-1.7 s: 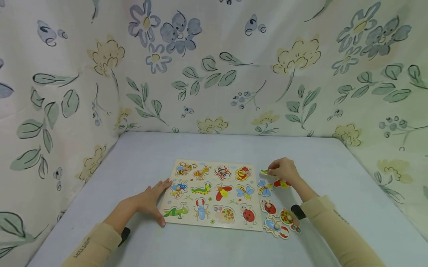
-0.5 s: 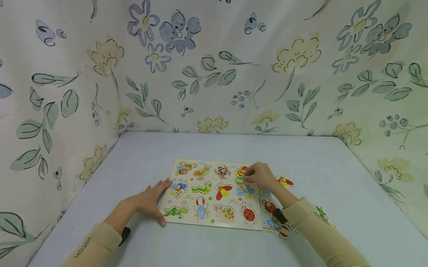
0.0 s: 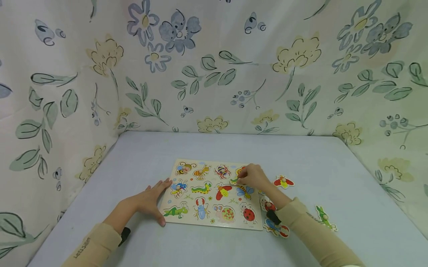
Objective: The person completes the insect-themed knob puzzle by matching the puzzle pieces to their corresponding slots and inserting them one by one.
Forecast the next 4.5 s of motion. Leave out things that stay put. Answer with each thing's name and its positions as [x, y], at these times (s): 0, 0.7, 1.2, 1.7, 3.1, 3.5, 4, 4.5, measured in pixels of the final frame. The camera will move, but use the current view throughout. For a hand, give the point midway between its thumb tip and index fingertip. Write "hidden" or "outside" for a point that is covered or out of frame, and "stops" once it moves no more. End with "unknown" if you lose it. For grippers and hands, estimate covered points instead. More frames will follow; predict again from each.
green caterpillar puzzle piece: [237, 181] [223, 186] [214, 189] [207, 189] [199, 190] stops
right hand: [237, 181] [223, 187] [213, 190] [206, 190] [197, 192] [197, 192] [197, 192] [202, 189]

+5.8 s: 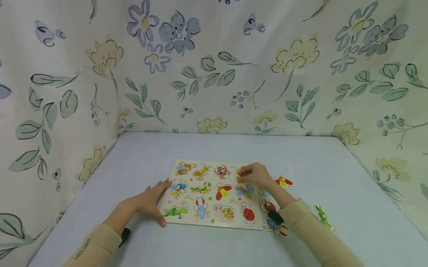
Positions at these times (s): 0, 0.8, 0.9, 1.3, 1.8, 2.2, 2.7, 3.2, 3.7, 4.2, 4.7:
red-winged firefly puzzle piece: [284, 182] [284, 182] [284, 182] [284, 182] [281, 182] [281, 181] [280, 180] [273, 179] [268, 180] [258, 180] [250, 183]
right hand: [238, 179] [261, 177] [265, 176] [278, 179] [282, 182] [283, 181] [282, 178] [274, 177] [267, 178] [257, 177] [248, 181]

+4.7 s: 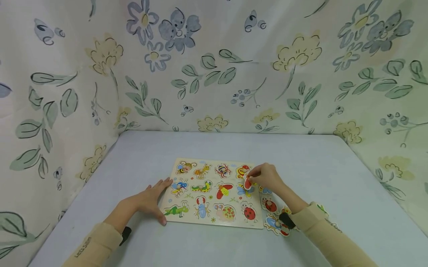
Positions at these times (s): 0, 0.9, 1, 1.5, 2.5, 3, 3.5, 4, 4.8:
red-winged firefly puzzle piece: [251, 182] [237, 189] [236, 189] [229, 187] [224, 191] stops
right hand: [249, 180] [235, 187] [234, 187] [227, 186] [221, 189] [220, 189] [220, 189] [221, 189] [240, 182]

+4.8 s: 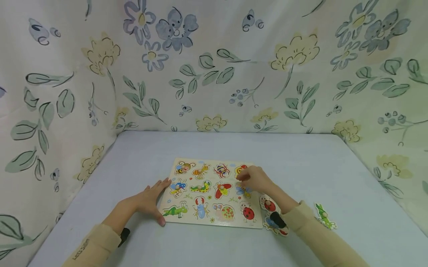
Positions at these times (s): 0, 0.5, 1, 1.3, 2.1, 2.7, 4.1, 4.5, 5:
blue-winged butterfly puzzle piece: [264, 186] [264, 186] [264, 186] [264, 186] [264, 187] [265, 187] [245, 191] stops
right hand: [239, 182] [252, 181] [261, 182] [263, 184] [264, 186] [267, 187] [246, 191] stops

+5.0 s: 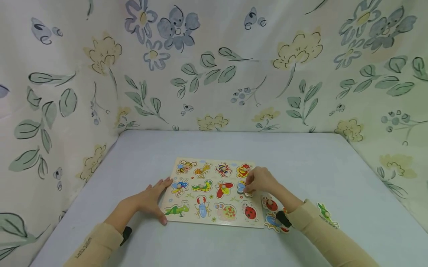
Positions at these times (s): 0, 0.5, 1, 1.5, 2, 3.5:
right hand: [246, 190] [245, 190] [246, 191] [245, 192] [246, 192] [290, 194]

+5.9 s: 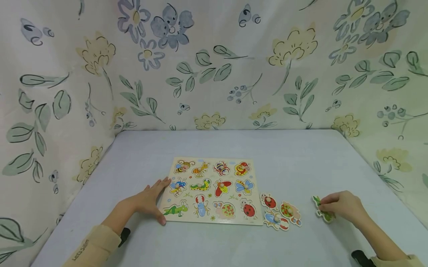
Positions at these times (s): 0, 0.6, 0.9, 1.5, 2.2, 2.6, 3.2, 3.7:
green mantis puzzle piece: hidden [302, 202] [293, 202] [273, 202] [244, 202] [236, 204] [216, 208] [199, 210]

